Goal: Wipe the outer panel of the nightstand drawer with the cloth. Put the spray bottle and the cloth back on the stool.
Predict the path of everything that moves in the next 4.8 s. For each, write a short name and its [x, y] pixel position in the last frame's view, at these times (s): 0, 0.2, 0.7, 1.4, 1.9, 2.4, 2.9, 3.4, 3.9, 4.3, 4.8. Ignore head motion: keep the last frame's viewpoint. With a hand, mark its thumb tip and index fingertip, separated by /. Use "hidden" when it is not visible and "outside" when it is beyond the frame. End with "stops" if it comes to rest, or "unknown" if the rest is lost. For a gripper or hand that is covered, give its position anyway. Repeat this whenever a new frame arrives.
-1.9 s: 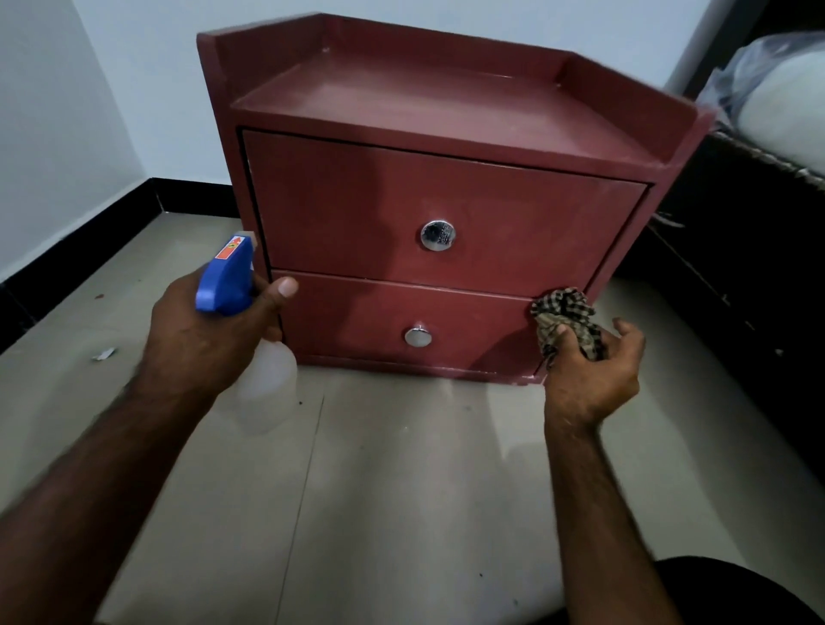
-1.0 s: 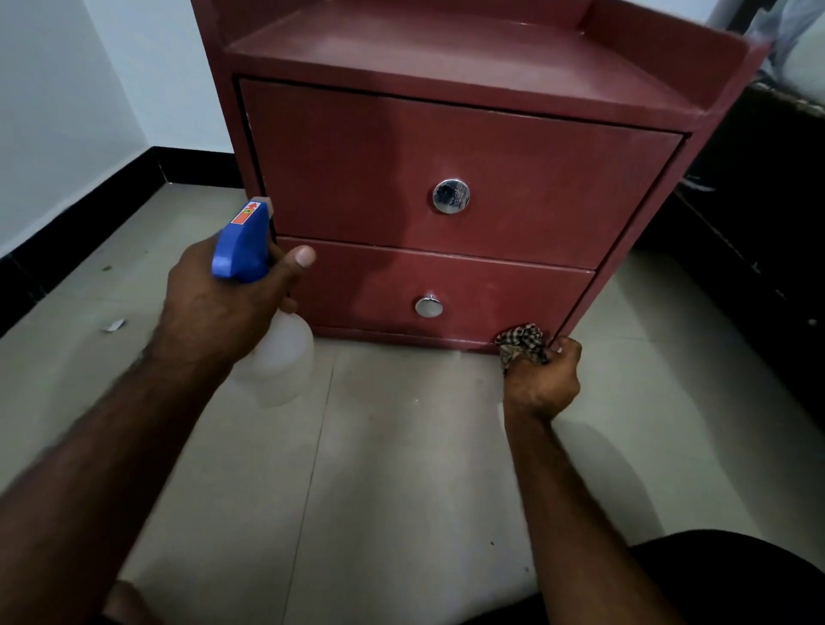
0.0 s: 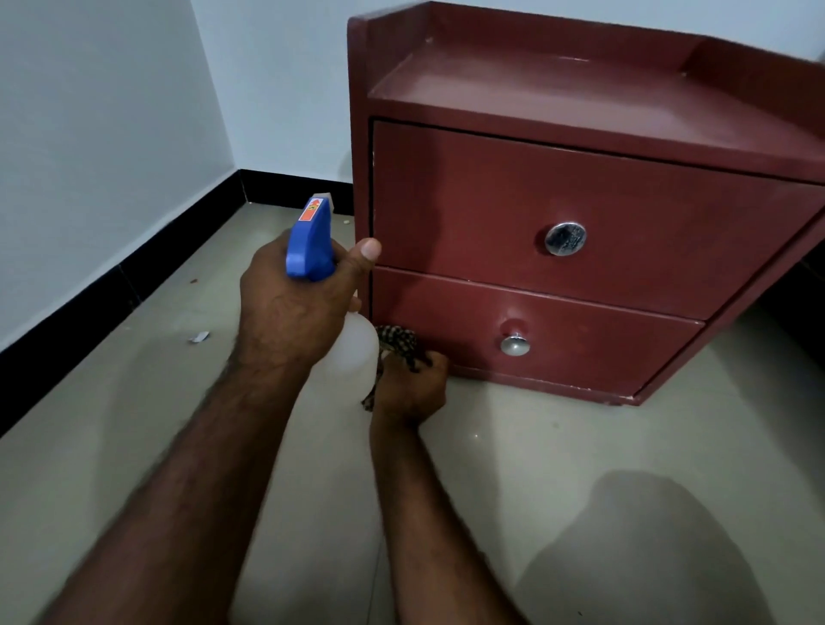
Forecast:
white spray bottle with blue nozzle: [330, 307] [309, 297] [302, 288] [354, 310] [417, 310] [606, 339] [537, 282] [550, 91] outside outside outside
checkered cloth: [394, 352] [388, 311] [409, 169] [627, 200] [691, 189] outside outside outside outside outside outside
left hand: [370, 238]/[344, 260] [346, 227]/[319, 250] [334, 201]/[314, 237] [410, 222]/[375, 253] [510, 189]/[451, 233] outside/[648, 169] [734, 66]/[594, 145] outside/[574, 31] outside outside outside
right hand: [390, 346]/[417, 345] [386, 304]/[419, 300] [413, 150]/[472, 141] [635, 185]/[713, 178] [707, 158]/[792, 146] outside outside outside outside outside outside

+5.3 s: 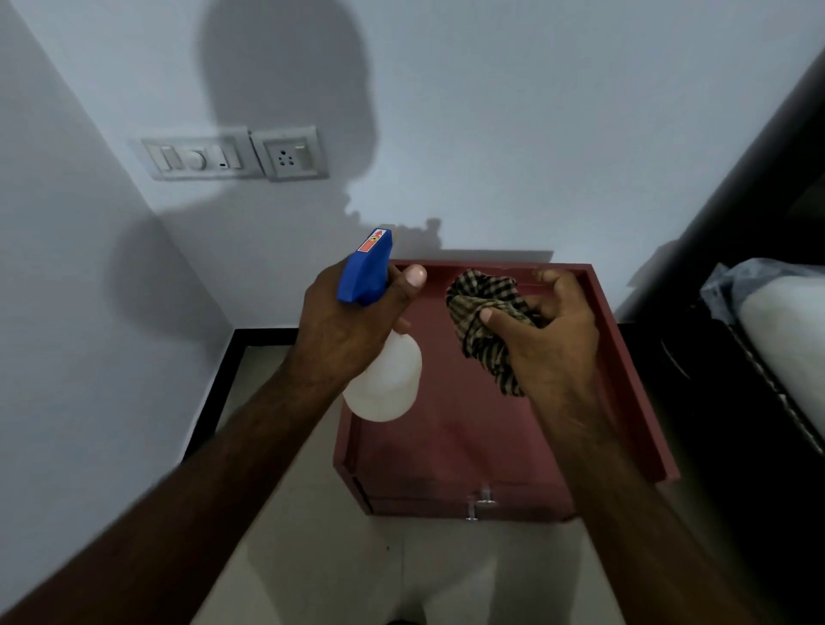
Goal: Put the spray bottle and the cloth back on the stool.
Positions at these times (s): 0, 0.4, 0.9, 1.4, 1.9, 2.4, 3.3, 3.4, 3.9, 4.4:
white spray bottle with blue nozzle: [378, 335] [467, 354] [592, 224] hidden hidden hidden hidden hidden hidden hidden
checkered cloth: [491, 325] [595, 335] [814, 212] hidden hidden hidden hidden hidden hidden hidden
left hand: [418, 268]/[404, 275] [530, 275]/[489, 304] outside/[656, 76] unknown
right hand: [487, 308]/[533, 271] [592, 309]/[634, 262] [821, 170]/outside unknown

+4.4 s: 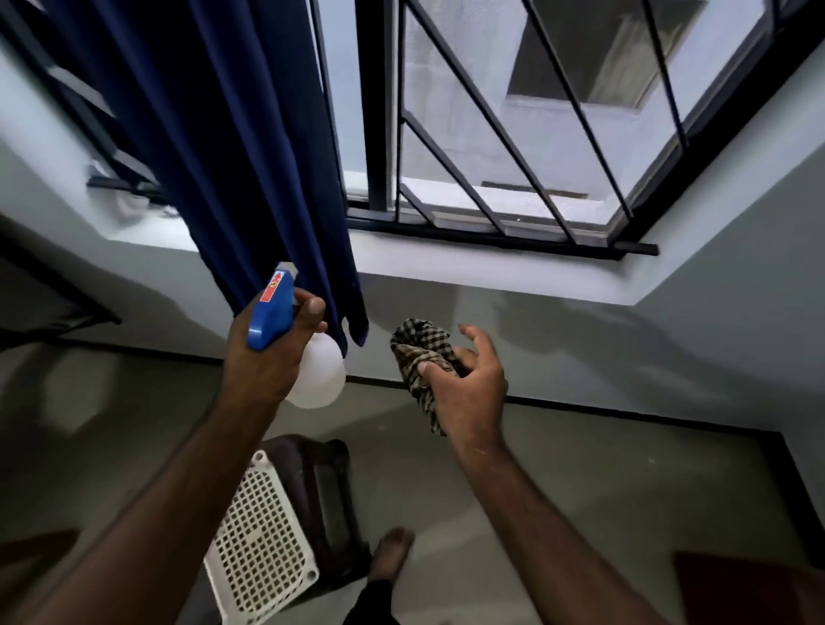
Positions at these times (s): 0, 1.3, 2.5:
white spray bottle with blue nozzle: [299, 343] [209, 483] [215, 505]
checkered cloth: [425, 365] [257, 526] [240, 543]
left hand: [314, 303]/[307, 308] [214, 460]/[214, 454] [214, 486]/[161, 461]
right hand: [419, 367]/[453, 326] [265, 556]/[263, 514] [243, 536]/[248, 489]

